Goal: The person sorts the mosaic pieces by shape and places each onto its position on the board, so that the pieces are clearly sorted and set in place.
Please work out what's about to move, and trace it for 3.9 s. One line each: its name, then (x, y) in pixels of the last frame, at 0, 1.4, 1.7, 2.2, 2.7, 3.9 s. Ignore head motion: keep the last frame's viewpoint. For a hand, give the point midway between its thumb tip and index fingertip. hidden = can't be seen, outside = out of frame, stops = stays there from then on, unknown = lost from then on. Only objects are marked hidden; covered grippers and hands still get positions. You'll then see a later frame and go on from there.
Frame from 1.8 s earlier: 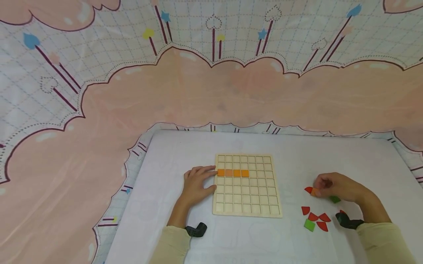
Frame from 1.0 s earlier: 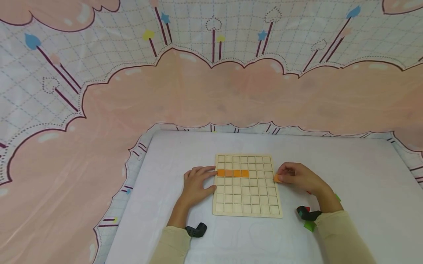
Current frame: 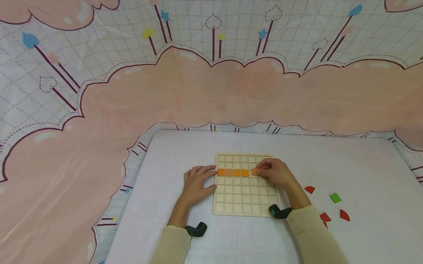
right hand: (252, 169) (251, 173) (251, 172) (261, 172) (296, 176) (325, 194)

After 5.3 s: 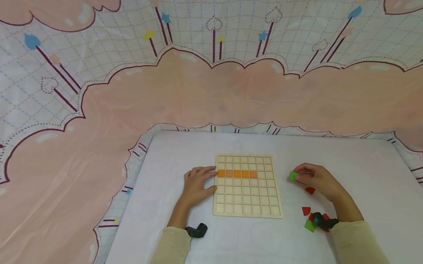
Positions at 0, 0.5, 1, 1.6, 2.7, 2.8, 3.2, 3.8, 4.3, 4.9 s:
green square tile: (293, 176) (273, 175) (263, 171) stops
green square tile: (310, 226) (310, 226) (310, 226) (310, 226) (310, 226) (310, 226) (310, 226) (310, 226) (303, 215) (297, 203)
right hand: (289, 175) (271, 174) (261, 169) (259, 171) (259, 173) (259, 173) (273, 177) (293, 204) (296, 210) (293, 203)

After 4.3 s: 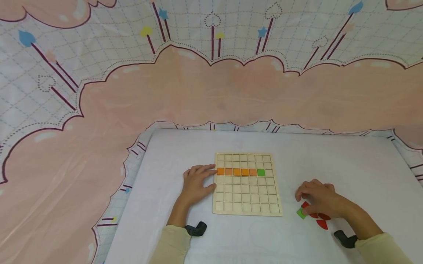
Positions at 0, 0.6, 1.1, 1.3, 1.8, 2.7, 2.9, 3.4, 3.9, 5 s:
green square tile: (302, 213) (296, 201) (296, 194) (295, 192) (286, 178) (270, 169) (269, 170) stops
right hand: (295, 208) (292, 202) (291, 195) (292, 192) (284, 177) (266, 165) (266, 166) (265, 168) stops

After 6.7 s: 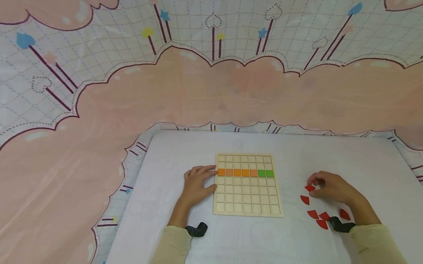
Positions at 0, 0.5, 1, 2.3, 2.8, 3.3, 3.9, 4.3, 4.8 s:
red quarter-circle tile: (310, 188) (309, 181) (279, 176) (222, 178) stops
right hand: (303, 190) (300, 184) (272, 177) (220, 175) (219, 178) (219, 180) (220, 180) (222, 181) (243, 182)

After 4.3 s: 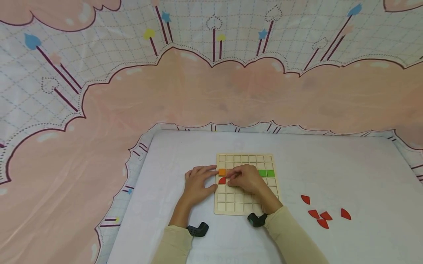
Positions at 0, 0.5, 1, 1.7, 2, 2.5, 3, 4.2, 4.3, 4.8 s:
red quarter-circle tile: (306, 199) (306, 199) (306, 199) (306, 199) (305, 196) (305, 195) (302, 193) (254, 179) (250, 178) (234, 178)
right hand: (223, 181) (244, 182) (278, 185) (299, 200) (297, 198) (299, 195) (298, 194) (251, 181) (247, 180) (232, 179)

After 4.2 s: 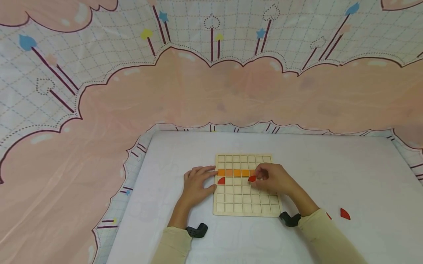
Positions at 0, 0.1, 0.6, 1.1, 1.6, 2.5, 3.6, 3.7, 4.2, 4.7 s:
red quarter-circle tile: (252, 179) (249, 178) (233, 178) (230, 180) stops
right hand: (250, 181) (246, 180) (231, 179) (228, 181) (227, 182) (228, 179) (271, 176) (278, 177) (307, 191) (329, 202)

